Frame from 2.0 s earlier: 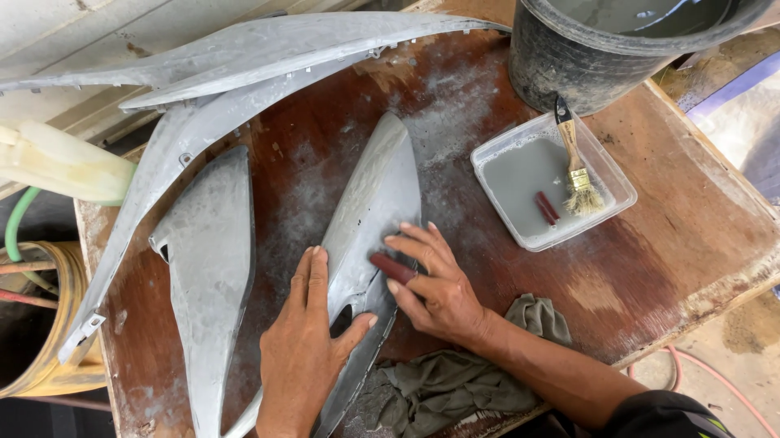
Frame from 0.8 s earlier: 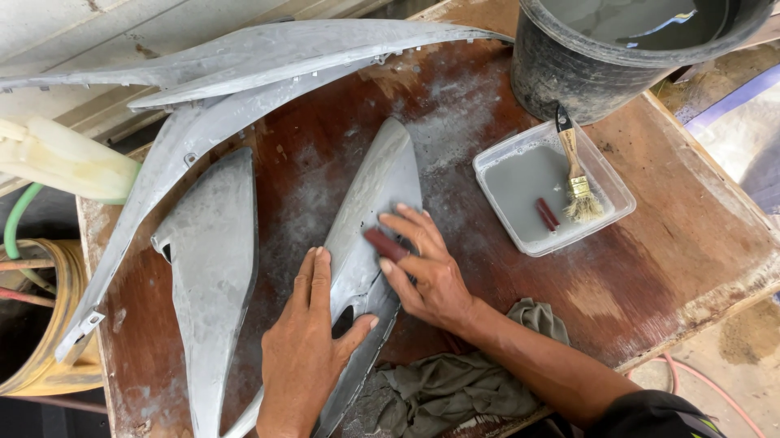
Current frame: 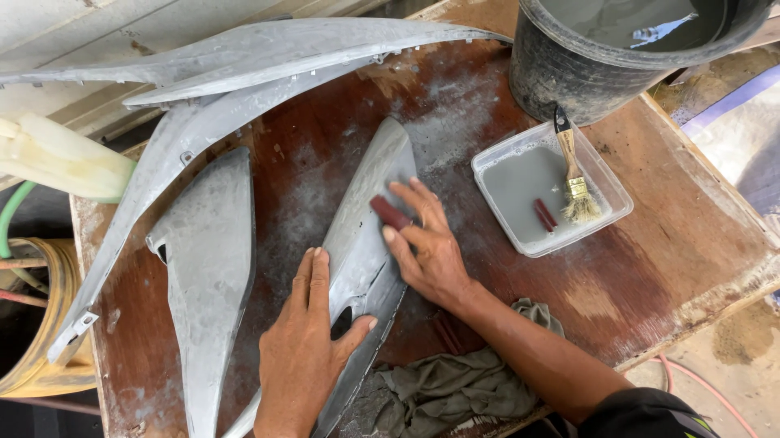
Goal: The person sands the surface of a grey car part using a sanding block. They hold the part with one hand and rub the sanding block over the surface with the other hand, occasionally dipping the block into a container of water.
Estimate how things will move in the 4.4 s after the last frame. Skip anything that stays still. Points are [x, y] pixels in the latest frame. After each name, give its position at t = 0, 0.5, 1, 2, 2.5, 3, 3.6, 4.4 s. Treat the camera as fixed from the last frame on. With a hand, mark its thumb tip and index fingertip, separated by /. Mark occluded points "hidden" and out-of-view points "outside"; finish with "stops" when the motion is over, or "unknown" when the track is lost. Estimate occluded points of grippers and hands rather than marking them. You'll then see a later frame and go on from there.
dark red sanding block: [391, 214] [380, 237] [398, 260] [383, 291] [440, 215] [528, 181] [535, 179] [379, 286]
left hand: [370, 321]/[315, 254] [372, 319]/[317, 255] [372, 318]/[319, 253] [373, 320]/[321, 253] [372, 323]/[322, 259] [546, 248]/[540, 200] [540, 238]/[515, 228] [327, 287]/[304, 263]
right hand: [387, 233]/[379, 228] [377, 254]/[372, 254] [400, 274]/[407, 286] [385, 306]/[368, 294] [441, 236]/[439, 235] [535, 201]/[528, 199] [534, 199]/[557, 210] [378, 303]/[369, 290]

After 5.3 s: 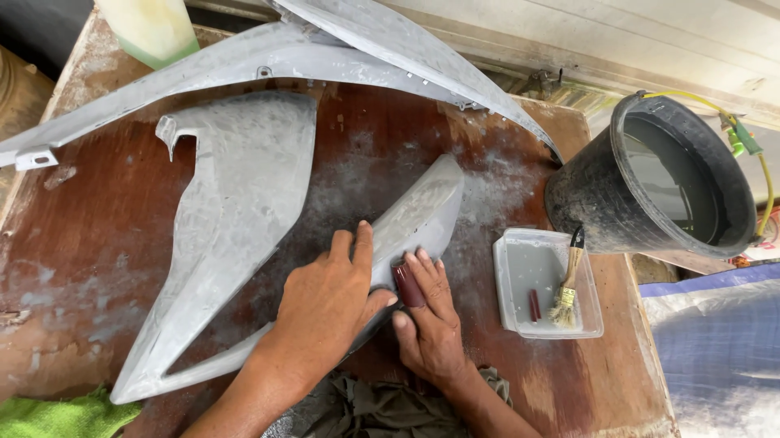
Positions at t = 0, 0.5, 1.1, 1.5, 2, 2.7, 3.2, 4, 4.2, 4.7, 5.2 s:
dark red sanding block: [408, 286] [407, 262] [439, 235] [417, 259] [462, 208] [418, 244] [478, 192] [488, 200] [473, 211] [480, 217] [481, 227]
grey forked body panel with pointed tip: [368, 277] [372, 272] [375, 263] [373, 263] [374, 263] [376, 270] [385, 262] [375, 262] [369, 259] stops
left hand: [385, 294]/[359, 227] [392, 293]/[366, 227] [402, 296]/[372, 229] [401, 298]/[376, 228] [402, 296]/[375, 232] [413, 299]/[373, 217] [407, 299]/[376, 235] [400, 297]/[368, 230] [395, 298]/[363, 231] stops
right hand: [393, 313]/[397, 273] [398, 284]/[395, 253] [435, 250]/[428, 235] [416, 277]/[408, 253] [460, 223]/[447, 235] [422, 260]/[403, 248] [472, 205]/[470, 191] [476, 213]/[469, 223] [467, 225]/[458, 210] [470, 231]/[465, 246] [473, 241]/[468, 231]

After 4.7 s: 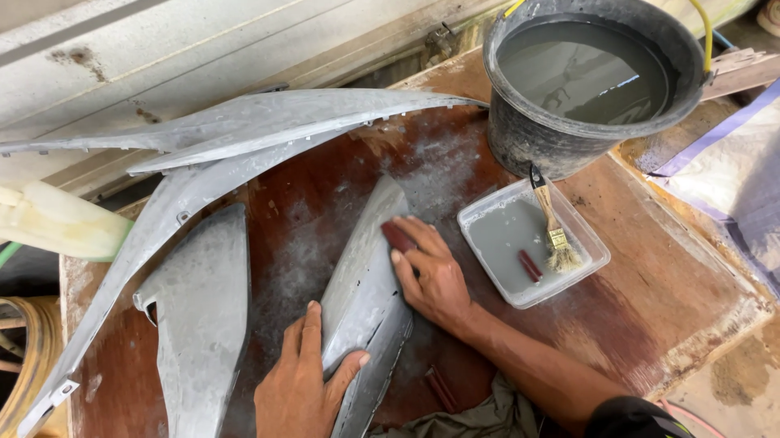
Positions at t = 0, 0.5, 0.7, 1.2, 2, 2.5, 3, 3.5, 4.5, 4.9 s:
dark red sanding block: [399, 237] [414, 239] [415, 238] [415, 274] [407, 281] [402, 285] [430, 250] [420, 247] [432, 248] [422, 251]
right hand: [394, 257]/[404, 269] [411, 258]/[408, 248] [411, 255]/[412, 258] [411, 293]/[409, 285] [404, 302]/[400, 299] [403, 305]/[400, 308] [428, 268]/[420, 255] [417, 260]/[409, 247] [428, 258]/[423, 255] [424, 269]/[423, 266]

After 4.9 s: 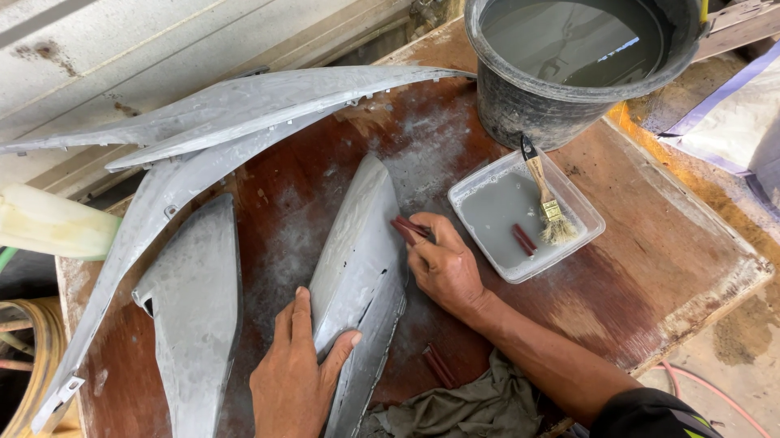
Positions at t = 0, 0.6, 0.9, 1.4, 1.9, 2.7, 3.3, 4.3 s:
dark red sanding block: [411, 231] [388, 245] [390, 235] [400, 226] [391, 221] [386, 224] [385, 217] [398, 226]
right hand: [413, 250]/[413, 246] [384, 285]/[387, 263] [381, 273]/[385, 235] [393, 239]/[399, 232] [388, 251]/[381, 223] [391, 253]/[378, 227] [386, 245]/[377, 214] [393, 248]/[391, 226]

